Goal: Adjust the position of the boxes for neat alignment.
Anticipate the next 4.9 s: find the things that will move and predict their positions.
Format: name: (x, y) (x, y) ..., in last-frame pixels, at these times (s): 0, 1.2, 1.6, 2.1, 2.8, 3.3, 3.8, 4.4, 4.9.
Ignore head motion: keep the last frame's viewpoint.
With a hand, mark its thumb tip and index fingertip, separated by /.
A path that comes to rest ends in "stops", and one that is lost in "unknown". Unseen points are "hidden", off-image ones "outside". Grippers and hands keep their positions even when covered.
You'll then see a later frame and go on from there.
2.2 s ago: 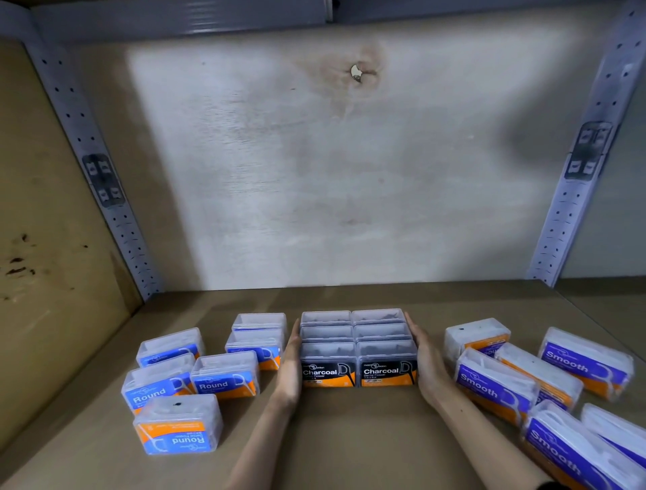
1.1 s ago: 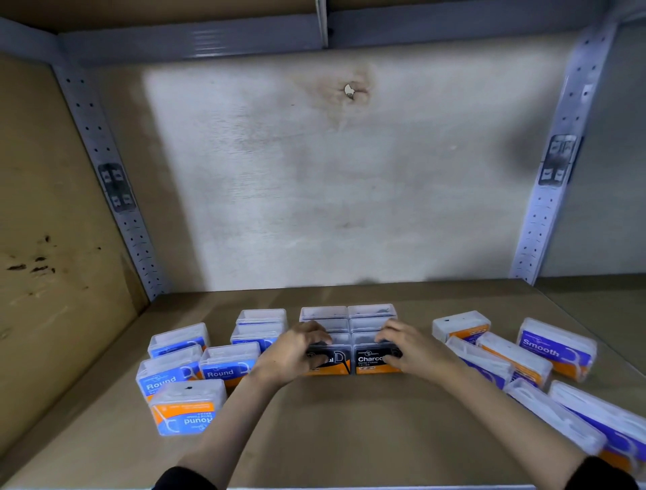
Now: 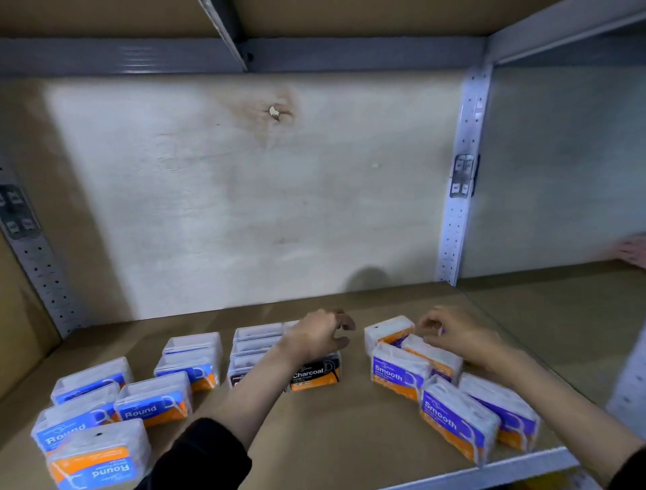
purple Smooth floss box: (389, 333) (408, 321) (389, 328) (396, 328) (394, 328) (389, 325) stops
purple Smooth floss box: hidden (469, 341) (468, 341) (458, 330) (432, 323) (440, 320) stops
purple Smooth floss box: (433, 357) (433, 357) (433, 357) (433, 357) (433, 357) (438, 358) (462, 360) (464, 347) (465, 355)
left hand: (347, 334)/(353, 323) (394, 319)/(392, 302) (367, 343)/(363, 325) (389, 329)/(392, 311) (387, 332)/(391, 313) (388, 364)/(398, 350) (392, 358)/(399, 340) stops
right hand: (422, 332)/(416, 321) (462, 338)/(456, 316) (463, 339)/(457, 316) (456, 330)/(448, 306) (431, 323)/(421, 307) (439, 360)/(427, 335) (440, 354)/(431, 326) (484, 359)/(489, 339) (483, 372)/(485, 341)

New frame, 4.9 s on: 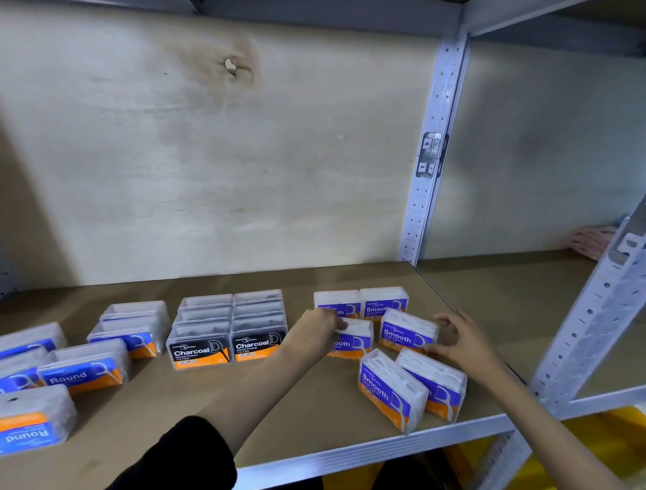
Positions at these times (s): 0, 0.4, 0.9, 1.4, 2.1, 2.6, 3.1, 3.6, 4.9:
purple Smooth floss box: (337, 302) (337, 302) (337, 302) (337, 302) (337, 302) (337, 302) (337, 302) (337, 302) (333, 289)
purple Smooth floss box: (384, 301) (384, 301) (384, 301) (384, 301) (384, 301) (384, 301) (384, 301) (384, 301) (375, 284)
purple Smooth floss box: (348, 338) (351, 333) (346, 324) (342, 312) (342, 312) (342, 312) (342, 312) (342, 312) (336, 303)
purple Smooth floss box: (409, 331) (403, 328) (391, 319) (391, 311) (391, 311) (391, 311) (391, 311) (391, 311) (381, 297)
purple Smooth floss box: (393, 390) (393, 390) (393, 390) (393, 390) (356, 350) (352, 341) (353, 339) (348, 340) (343, 328)
purple Smooth floss box: (434, 382) (434, 382) (434, 382) (434, 382) (413, 351) (398, 335) (398, 333) (400, 334) (389, 321)
left hand: (337, 331)/(345, 315) (342, 332)/(344, 311) (341, 325)/(342, 302) (382, 360)/(389, 343) (343, 341)/(344, 326) (340, 338)/(341, 318) (341, 323)/(337, 296) (307, 310)/(303, 302) (314, 303)/(312, 295)
right hand: (424, 347)/(431, 319) (413, 330)/(408, 304) (402, 321)/(397, 294) (425, 347)/(419, 339) (421, 348)/(409, 320) (411, 327)/(403, 307) (411, 315)/(409, 300) (425, 299)/(415, 295) (406, 288)/(389, 292)

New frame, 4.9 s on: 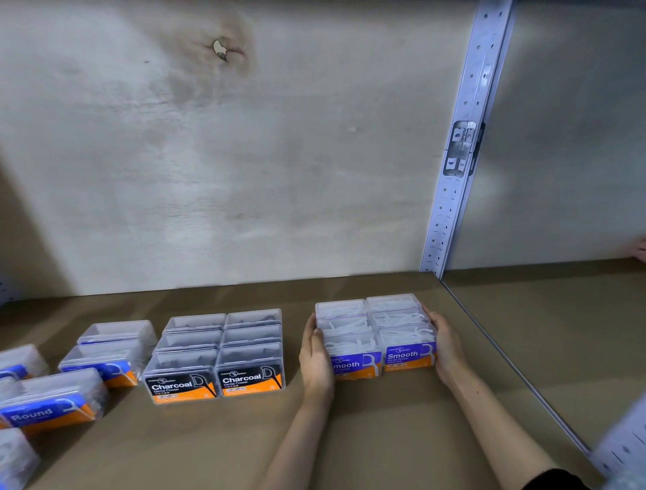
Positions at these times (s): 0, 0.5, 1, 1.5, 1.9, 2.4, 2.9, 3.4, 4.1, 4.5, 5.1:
blue Round floss box: (20, 363) (20, 363) (20, 363) (20, 363) (20, 363) (13, 365) (4, 368) (20, 362) (43, 346) (41, 348) outside
blue Round floss box: (116, 332) (116, 332) (116, 332) (116, 332) (116, 332) (116, 332) (109, 332) (93, 344) (95, 336) (89, 336) (73, 332)
left hand: (318, 326)/(317, 315) (340, 321)/(341, 303) (354, 354)/(359, 331) (307, 364)/(319, 348) (136, 392)/(163, 374) outside/(26, 361) outside outside/(16, 335) (31, 339)/(52, 317) (32, 341)/(53, 316) outside
right hand: (429, 310)/(408, 312) (421, 311)/(420, 304) (408, 344)/(399, 317) (367, 343)/(358, 330) (212, 377)/(208, 359) (114, 349)/(112, 340) (108, 332)/(120, 314) (96, 343)/(103, 330) (103, 328)/(110, 311) (98, 328)/(106, 308) (112, 365)/(101, 345)

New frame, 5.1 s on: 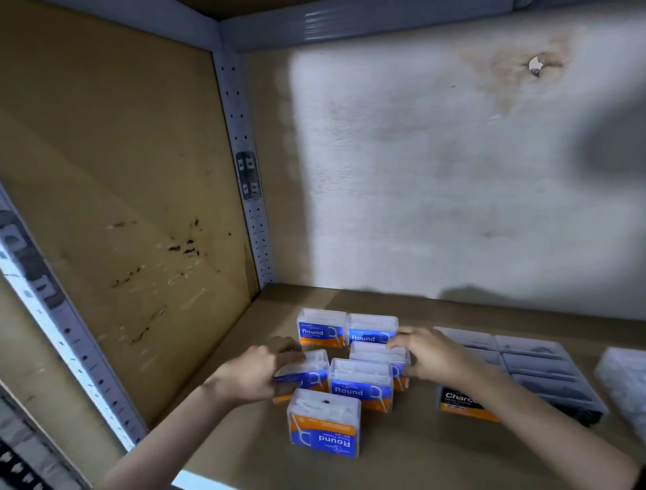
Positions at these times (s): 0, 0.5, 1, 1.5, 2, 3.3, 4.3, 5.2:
blue Round floss box: (303, 373) (316, 352) (319, 343) (317, 340) (316, 334) stops
blue Round floss box: (381, 362) (372, 349) (369, 346) (367, 345) (370, 338) stops
blue Round floss box: (324, 422) (324, 422) (324, 422) (324, 422) (318, 414) (281, 402) (310, 362) (309, 360)
blue Round floss box: (360, 384) (360, 384) (360, 384) (360, 384) (365, 386) (370, 387) (363, 370) (367, 368)
left hand: (297, 385)/(306, 358) (301, 371)/(310, 354) (308, 369)/(318, 354) (316, 349)/(328, 336) (307, 424)/(315, 400) (274, 431)/(261, 370) (294, 385)/(303, 347) (264, 328)/(277, 316)
right hand: (398, 362)/(380, 339) (387, 345)/(382, 334) (383, 340)/(376, 325) (377, 352)/(367, 340) (385, 378)/(357, 356) (389, 382)/(363, 356) (382, 366)/(364, 345) (416, 326)/(406, 330)

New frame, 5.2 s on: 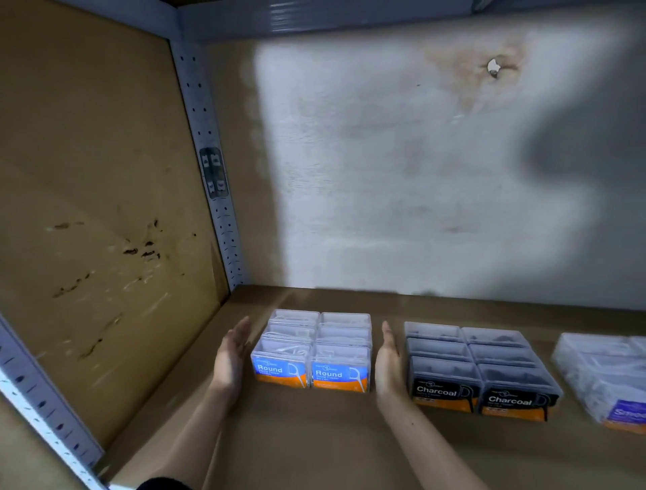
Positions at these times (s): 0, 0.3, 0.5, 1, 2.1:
left hand: (233, 332)/(248, 319) (250, 327)/(267, 313) (259, 327)/(283, 317) (262, 331)/(285, 326) (258, 328)/(270, 319)
right hand: (387, 323)/(378, 326) (375, 325)/(355, 328) (367, 331)/(345, 332) (367, 332)/(347, 336) (345, 341)/(342, 340)

